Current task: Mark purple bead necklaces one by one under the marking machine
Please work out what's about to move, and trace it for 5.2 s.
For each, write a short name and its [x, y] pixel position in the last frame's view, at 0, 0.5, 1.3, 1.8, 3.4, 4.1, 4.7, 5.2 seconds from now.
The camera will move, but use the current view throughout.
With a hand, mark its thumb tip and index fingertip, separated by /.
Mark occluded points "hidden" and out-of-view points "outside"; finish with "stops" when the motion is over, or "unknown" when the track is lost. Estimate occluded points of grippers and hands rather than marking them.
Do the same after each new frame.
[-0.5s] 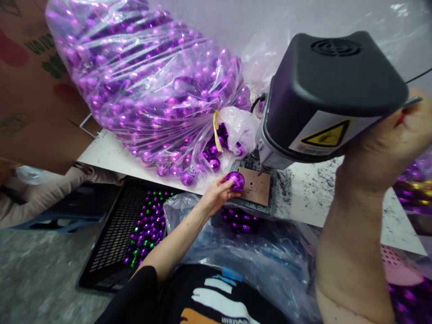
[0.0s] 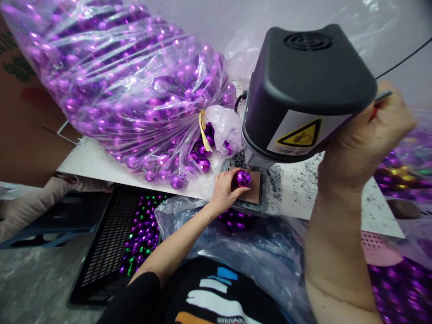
drill press lever with red knob: hidden [376, 117] [323, 188] [304, 189] [363, 114] stops
shiny purple bead: [243, 179] [245, 180] [246, 181] [246, 181] [219, 235] hidden hidden hidden

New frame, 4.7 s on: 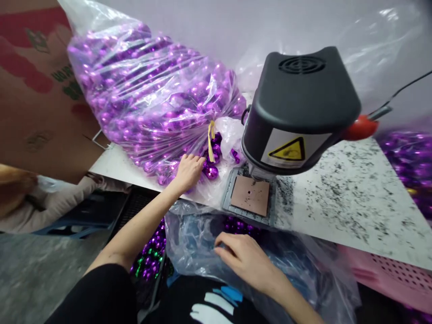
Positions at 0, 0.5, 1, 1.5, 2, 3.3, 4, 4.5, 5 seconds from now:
shiny purple bead: [211, 172] [211, 172] [215, 174] [204, 177] [152, 199] [228, 186] [230, 193] [237, 190] [241, 186]
left hand: [201, 166]/[203, 166] [214, 162]/[216, 149] [205, 168]/[215, 163] [194, 176]/[208, 173] [145, 196]/[160, 194] [220, 187]/[232, 184] [240, 203]/[230, 184] [238, 193]/[240, 186] [246, 192]/[241, 177]
right hand: [216, 248]/[218, 251] [220, 253]/[220, 258] [220, 253]/[221, 256] [220, 254]/[221, 257] [223, 254]/[226, 258] unknown

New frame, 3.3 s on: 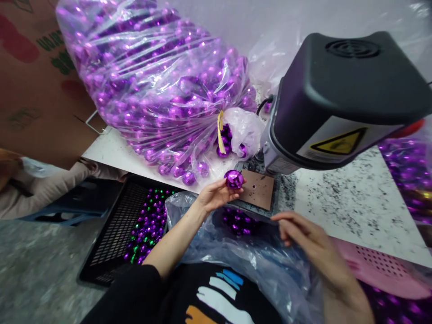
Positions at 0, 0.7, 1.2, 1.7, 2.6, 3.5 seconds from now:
drill press lever with red knob: [409, 128] [409, 128] [409, 128] [409, 128] [403, 128] [353, 200]
shiny purple bead: [234, 179] [235, 186] [243, 183] [247, 179] [258, 184] [259, 184]
left hand: [228, 179]/[239, 177] [247, 196]/[237, 177] [247, 186]/[246, 179] [253, 185]/[247, 171] [266, 189]/[258, 175] [266, 190]/[259, 176]

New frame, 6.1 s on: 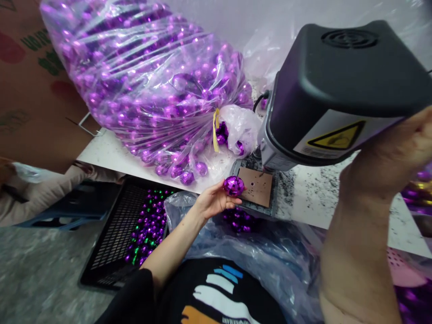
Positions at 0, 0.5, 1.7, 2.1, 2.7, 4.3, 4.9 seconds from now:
drill press lever with red knob: hidden hidden hidden hidden [420, 107] [331, 201] [319, 197]
shiny purple bead: [234, 186] [245, 197] [240, 192] [241, 180] [256, 182] stops
left hand: [227, 179]/[241, 183] [245, 201]/[246, 186] [251, 201]/[242, 181] [246, 179]/[245, 174] [261, 190]/[258, 172] stops

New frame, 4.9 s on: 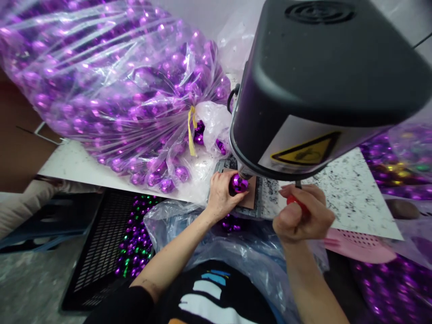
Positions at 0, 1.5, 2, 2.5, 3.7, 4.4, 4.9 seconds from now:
drill press lever with red knob: [297, 203] hidden hidden hidden [395, 101] hidden hidden
shiny purple bead: hidden hidden hidden [198, 164] [218, 193] [224, 183] [232, 180]
left hand: [245, 190]/[238, 174] [219, 225]/[223, 212] [166, 175]/[152, 168] [200, 175]/[203, 164] [211, 186]/[225, 187] [220, 179]/[225, 178] [238, 188]/[231, 170]
right hand: [287, 202]/[288, 190] [412, 91]/[356, 127] unknown

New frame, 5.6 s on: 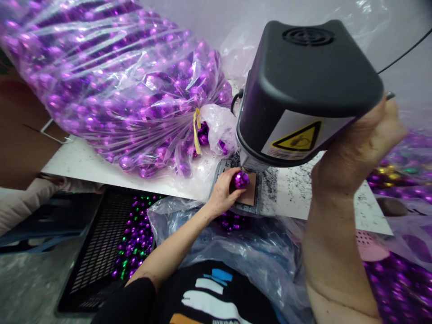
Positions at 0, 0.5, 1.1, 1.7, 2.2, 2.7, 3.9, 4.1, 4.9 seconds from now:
drill press lever with red knob: hidden hidden hidden hidden [352, 115] [352, 115] [367, 150] [349, 181] [311, 204]
shiny purple bead: [241, 181] [240, 181] [239, 180] [235, 177] [234, 174] [239, 181] stops
left hand: [244, 189]/[241, 171] [244, 188]/[239, 171] [243, 188]/[239, 171] [243, 183]/[234, 169] [237, 179]/[231, 167] [246, 188]/[240, 172] [246, 188]/[242, 173] stops

